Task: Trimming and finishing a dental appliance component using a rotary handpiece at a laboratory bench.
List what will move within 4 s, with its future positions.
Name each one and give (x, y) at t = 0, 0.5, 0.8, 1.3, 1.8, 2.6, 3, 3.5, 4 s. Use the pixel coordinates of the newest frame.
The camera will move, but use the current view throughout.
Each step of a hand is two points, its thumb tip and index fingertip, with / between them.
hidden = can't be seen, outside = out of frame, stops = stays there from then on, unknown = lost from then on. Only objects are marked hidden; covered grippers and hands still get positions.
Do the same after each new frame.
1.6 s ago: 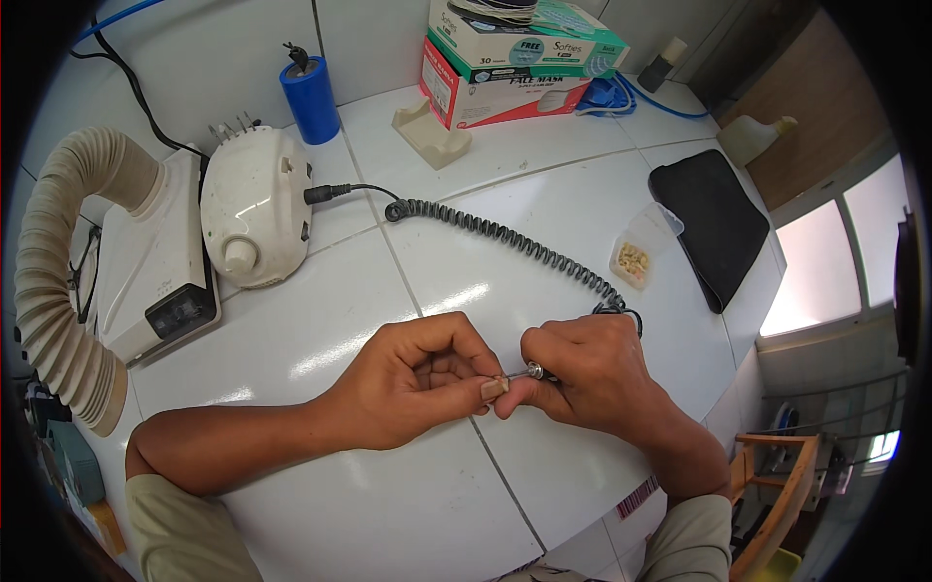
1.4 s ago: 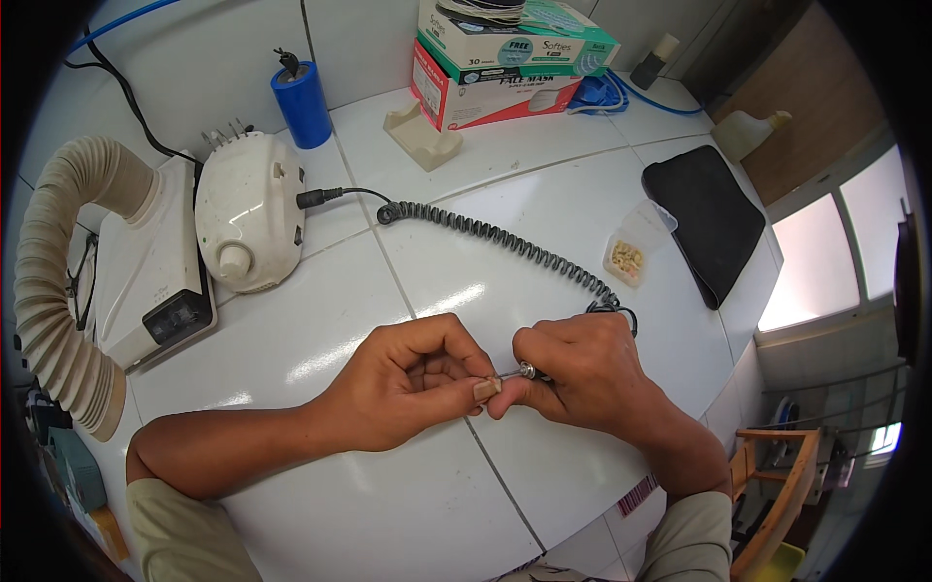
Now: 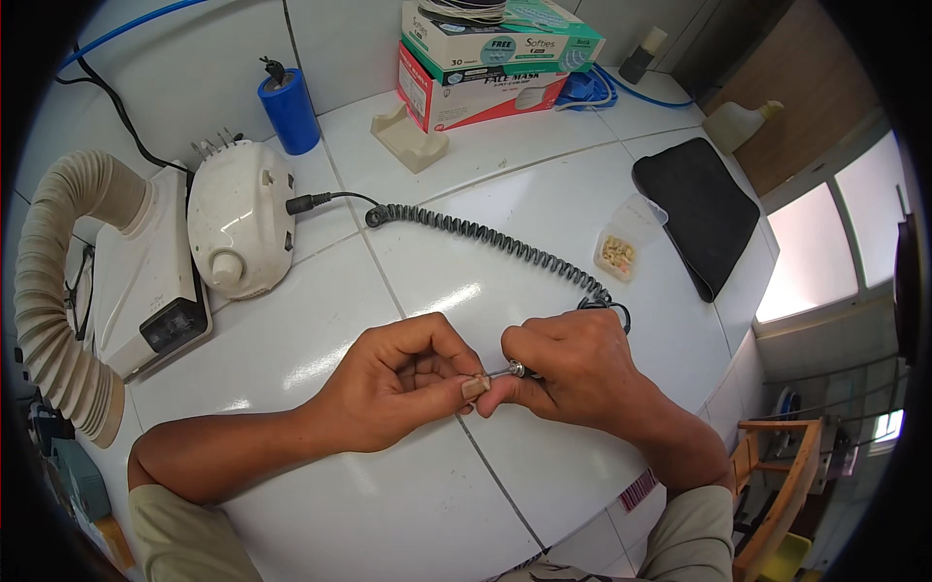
rotary handpiece with coiled cord: (524, 371) (524, 371) (524, 371) (524, 369) (530, 321) (533, 323) (531, 329) (527, 331) (524, 333)
small tooth-colored dental piece: (484, 380) (484, 380) (485, 380) (484, 378) (485, 337) stops
right hand: (478, 410)/(539, 369) (479, 410)/(540, 369) (479, 410)/(539, 369) (477, 409)/(540, 368) (470, 368)/(539, 323) (474, 363)/(541, 321) (475, 363)/(535, 330) (473, 363)/(530, 334) (472, 364)/(523, 333)

